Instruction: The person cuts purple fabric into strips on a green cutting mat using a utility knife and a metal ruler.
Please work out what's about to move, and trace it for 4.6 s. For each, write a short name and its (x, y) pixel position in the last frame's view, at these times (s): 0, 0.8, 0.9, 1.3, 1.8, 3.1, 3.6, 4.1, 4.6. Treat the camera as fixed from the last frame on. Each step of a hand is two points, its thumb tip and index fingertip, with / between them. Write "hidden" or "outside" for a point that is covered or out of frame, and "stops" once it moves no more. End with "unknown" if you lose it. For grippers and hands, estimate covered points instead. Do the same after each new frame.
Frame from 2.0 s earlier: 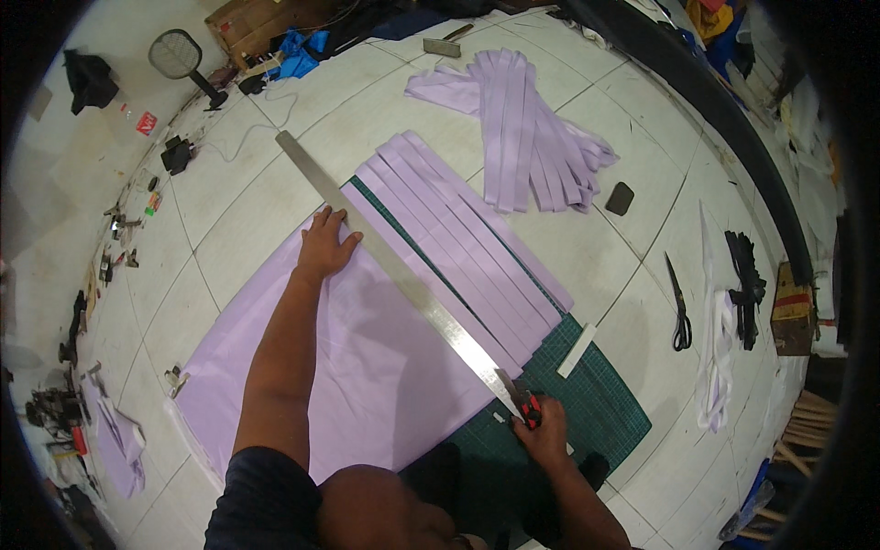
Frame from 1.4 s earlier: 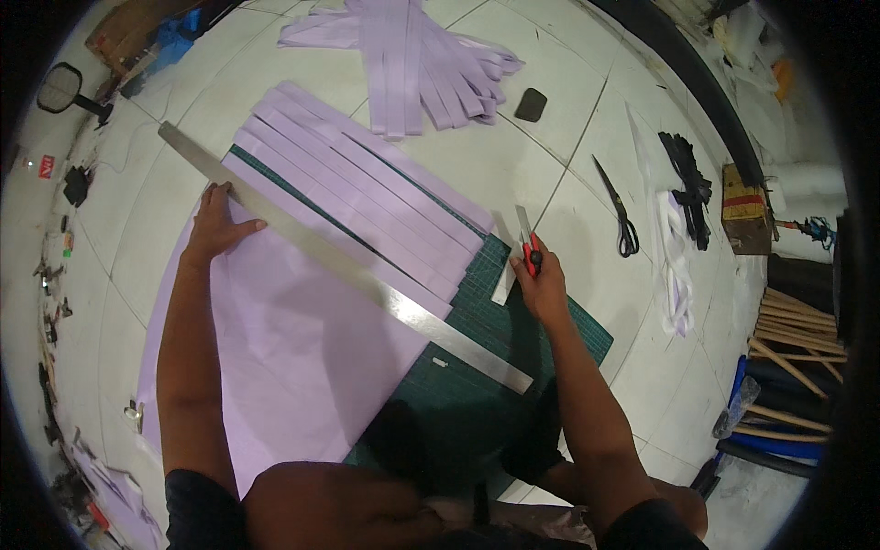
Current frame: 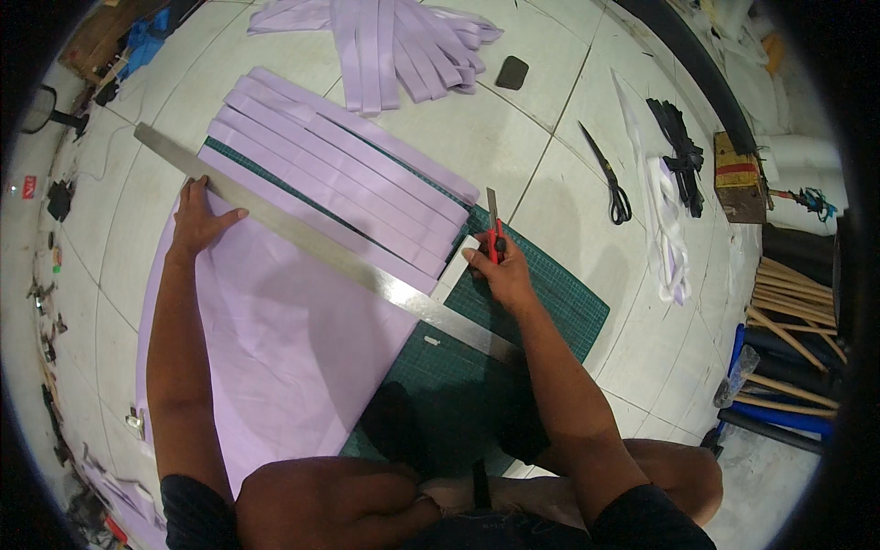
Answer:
long metal ruler: (323, 249) (316, 250) (307, 252) (284, 228) (259, 208) (261, 207) (303, 236) (295, 230) (278, 222)
red utility knife: (495, 239) (497, 240) (491, 243) (483, 180) (257, 83) (270, 59) (575, 203) (385, 160) (222, 169)
white measuring template strip: (454, 271) (455, 272) (450, 273) (423, 207) (218, 130) (210, 111) (544, 239) (528, 234) (528, 234)
left hand: (239, 215)/(200, 177) (242, 218)/(203, 179) (240, 220)/(201, 183) (222, 195)/(203, 183) (225, 196)/(211, 182) (227, 196)/(213, 183) (218, 185)/(207, 180) (220, 194)/(192, 160) (224, 200)/(190, 154)
right hand: (466, 252)/(477, 242) (467, 256)/(479, 243) (466, 256)/(479, 244) (447, 181)/(458, 180) (238, 105)/(250, 102) (246, 82)/(260, 78) (556, 203)/(555, 204) (382, 183)/(390, 172) (236, 184)/(240, 169)

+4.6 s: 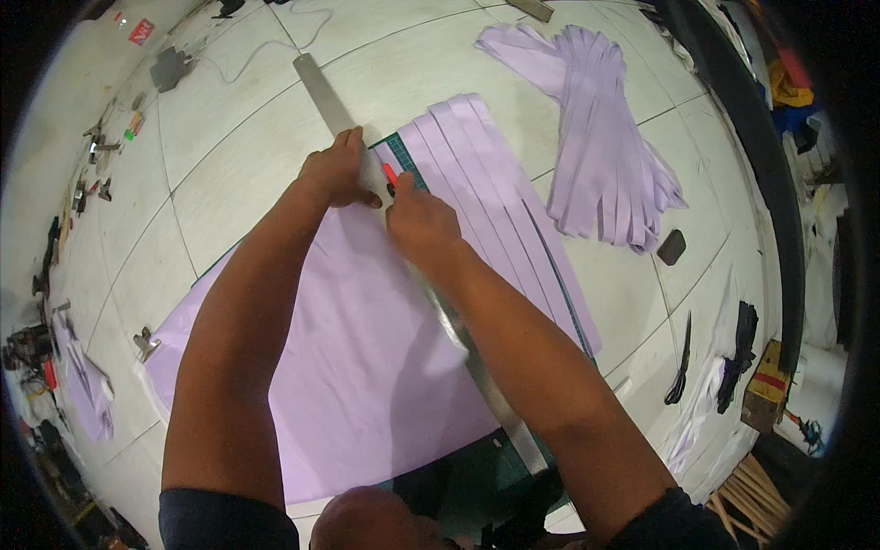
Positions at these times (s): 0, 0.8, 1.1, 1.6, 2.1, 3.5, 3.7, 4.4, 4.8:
long metal ruler: (415, 264) (409, 258) (418, 257) (433, 294) (422, 278) (440, 291) (438, 292) (415, 257) (414, 259)
red utility knife: (392, 180) (392, 187) (442, 268) (531, 434) (540, 399) (513, 387) (543, 450) (411, 195) (385, 172)
left hand: (371, 206)/(355, 131) (371, 207)/(382, 147) (371, 202)/(382, 145) (357, 192)/(372, 139) (367, 198)/(366, 137) (371, 201)/(381, 144) (373, 202)/(375, 141) (369, 204)/(364, 129) (372, 203)/(369, 129)
right hand: (401, 209)/(409, 192) (406, 216)/(411, 204) (454, 300)/(459, 285) (536, 451)/(540, 441) (543, 417)/(550, 404) (515, 415)/(525, 400) (548, 465)/(556, 461) (419, 232)/(433, 220) (388, 203)/(405, 192)

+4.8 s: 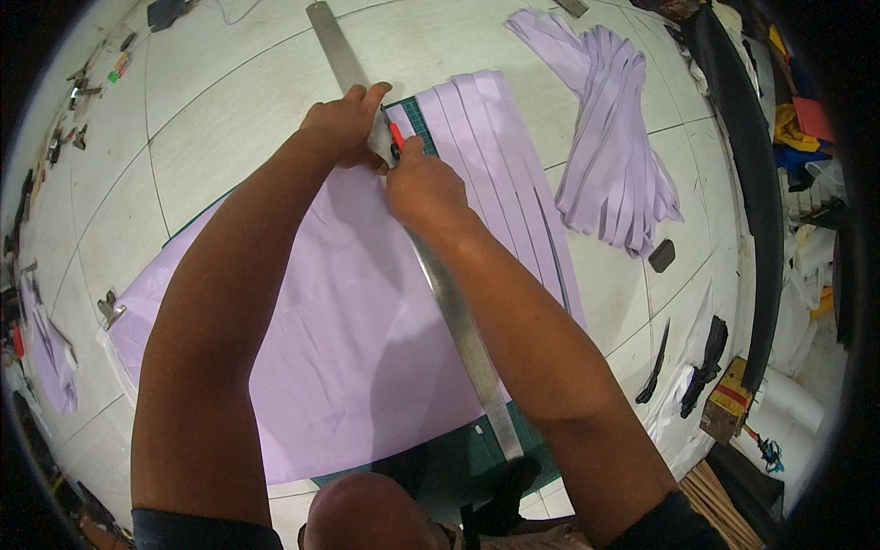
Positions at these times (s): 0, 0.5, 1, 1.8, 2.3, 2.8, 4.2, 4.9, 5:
long metal ruler: (411, 234) (412, 230) (431, 265) (413, 251) (413, 251) (415, 253) (390, 252) (378, 259) (386, 260)
red utility knife: (396, 137) (419, 175) (518, 426) (523, 427) (511, 427) (499, 411) (488, 420) (579, 399) (609, 385)
purple fabric strip: (400, 121) (400, 121) (400, 121) (446, 258) (444, 258) (448, 244) stops
left hand: (374, 169)/(382, 89) (377, 167)/(398, 109) (370, 157)/(386, 107) (388, 112)/(374, 99) (399, 99)/(381, 92) (362, 157)/(348, 131) (357, 157)/(342, 131) (354, 161)/(336, 131) (370, 168)/(343, 130)
right hand: (396, 171)/(414, 162) (431, 209)/(439, 196) (525, 445)/(529, 441) (513, 445)/(524, 440) (501, 451)/(512, 443) (478, 435)/(509, 417) (473, 433)/(494, 417) (561, 393)/(571, 392) (595, 383)/(605, 381)

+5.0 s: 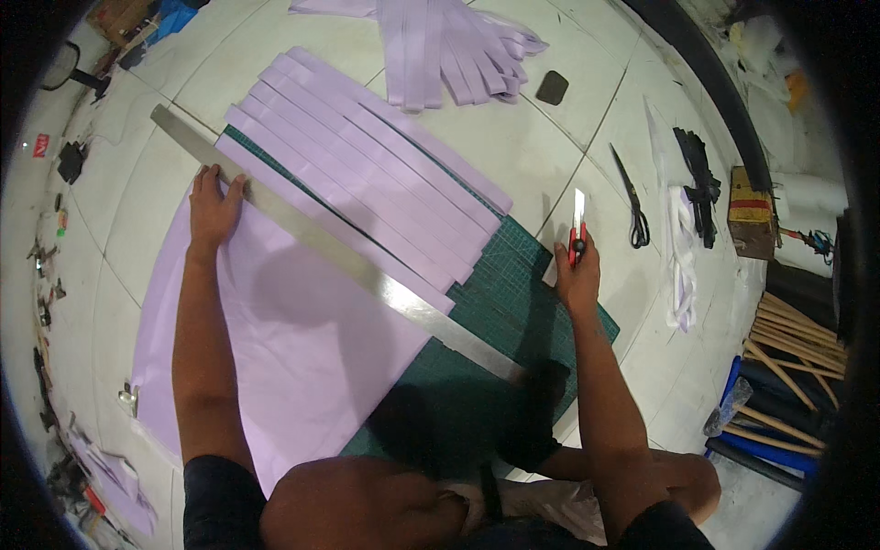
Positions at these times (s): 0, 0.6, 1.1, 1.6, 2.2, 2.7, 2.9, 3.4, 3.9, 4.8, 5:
long metal ruler: (331, 252) (332, 249) (334, 251) (332, 252) (328, 253) (328, 259) (324, 257) (324, 230) (313, 213) (306, 208) (307, 208)
red utility knife: (577, 239) (588, 242) (508, 258) (507, 260) (505, 260) (509, 263) (503, 263) (407, 137) (277, 80) (279, 89) (282, 86)
white measuring template strip: (554, 267) (542, 261) (466, 287) (464, 289) (462, 290) (466, 293) (462, 291) (339, 181) (229, 127) stops
left hand: (240, 178)/(213, 167) (249, 213)/(211, 166) (253, 210)/(210, 165) (251, 210)/(208, 166) (250, 211)/(208, 167) (251, 212)/(210, 167) (243, 209)/(209, 176) (229, 186)/(216, 172) (235, 189)/(220, 173) stops
right hand: (558, 244)/(573, 239) (560, 249)/(568, 240) (480, 272)/(491, 257) (479, 274)/(491, 255) (477, 277)/(488, 258) (480, 279)/(491, 264) (477, 280)/(489, 264) (377, 157)/(389, 151) (258, 106)/(272, 98) stops

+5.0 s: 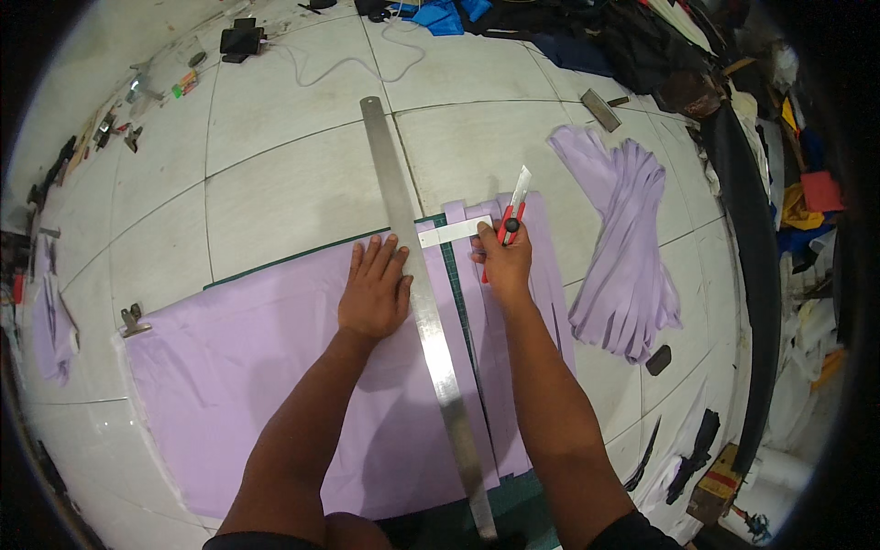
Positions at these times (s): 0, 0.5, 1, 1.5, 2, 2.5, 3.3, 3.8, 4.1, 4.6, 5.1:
long metal ruler: (426, 309) (426, 306) (427, 314) (431, 347) (432, 348) (428, 340) (425, 330) (430, 341) (434, 360) (431, 356) (426, 332)
red utility knife: (510, 221) (510, 222) (526, 220) (621, 424) (615, 450) (460, 299) (425, 249) (464, 406) (490, 500) (506, 525) (438, 258)
white measuring template strip: (455, 231) (455, 232) (464, 227) (580, 443) (565, 488) hidden hidden (569, 482) stops
left hand: (405, 279)/(403, 250) (408, 280)/(405, 250) (404, 280)/(402, 250) (401, 268)/(399, 240) (406, 265)/(399, 237) (403, 286)/(396, 216) (399, 286)/(422, 215) (394, 280)/(424, 215) (394, 277)/(406, 232) (392, 275)/(417, 204) (404, 287)/(413, 195)
right hand: (482, 225)/(492, 225) (482, 226)/(491, 227) (495, 219)/(503, 222) (603, 421)/(604, 415) (597, 441)/(599, 441) (459, 329)/(469, 320) (423, 282)/(436, 271) (465, 434)/(476, 423) (488, 521)/(498, 513) (509, 542)/(517, 534) (436, 293)/(448, 284)

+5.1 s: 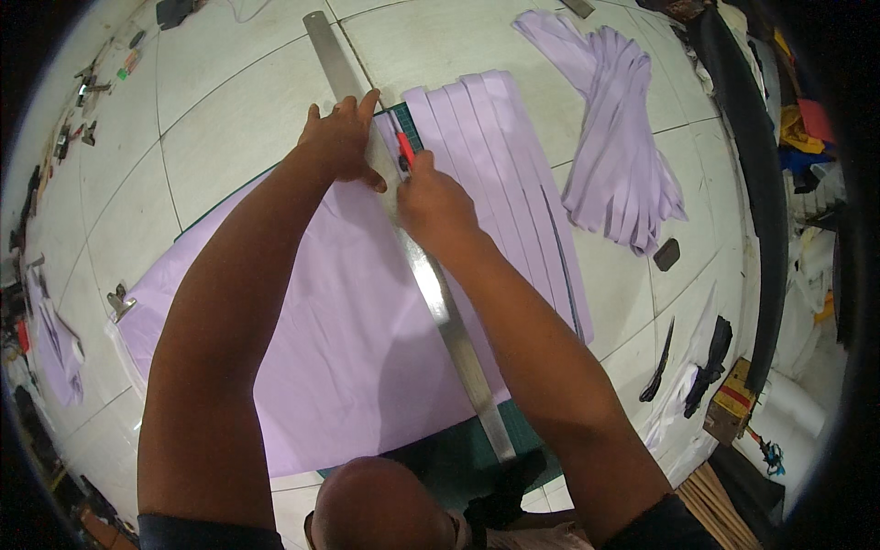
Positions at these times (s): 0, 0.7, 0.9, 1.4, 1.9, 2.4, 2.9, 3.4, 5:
long metal ruler: (407, 234) (405, 233) (404, 234) (426, 273) (408, 233) (405, 238) (407, 233) (423, 269) (426, 265)
red utility knife: (406, 150) (396, 151) (420, 212) (509, 431) (507, 311) (389, 143) (409, 175) (505, 417) (515, 394)
left hand: (375, 189)/(371, 93) (374, 184)/(392, 110) (372, 187)/(389, 112) (367, 178)/(369, 134) (373, 186)/(377, 95) (374, 182)/(372, 90) (374, 183)/(391, 110) (365, 174)/(388, 107) (387, 118)/(368, 86)
right hand: (409, 187)/(421, 177) (408, 187)/(413, 178) (432, 245)/(437, 229) (515, 450)/(520, 446) (503, 339)/(515, 326) (391, 178)/(408, 167) (416, 209)/(427, 195) (513, 439)/(516, 431) (489, 409)/(516, 397)

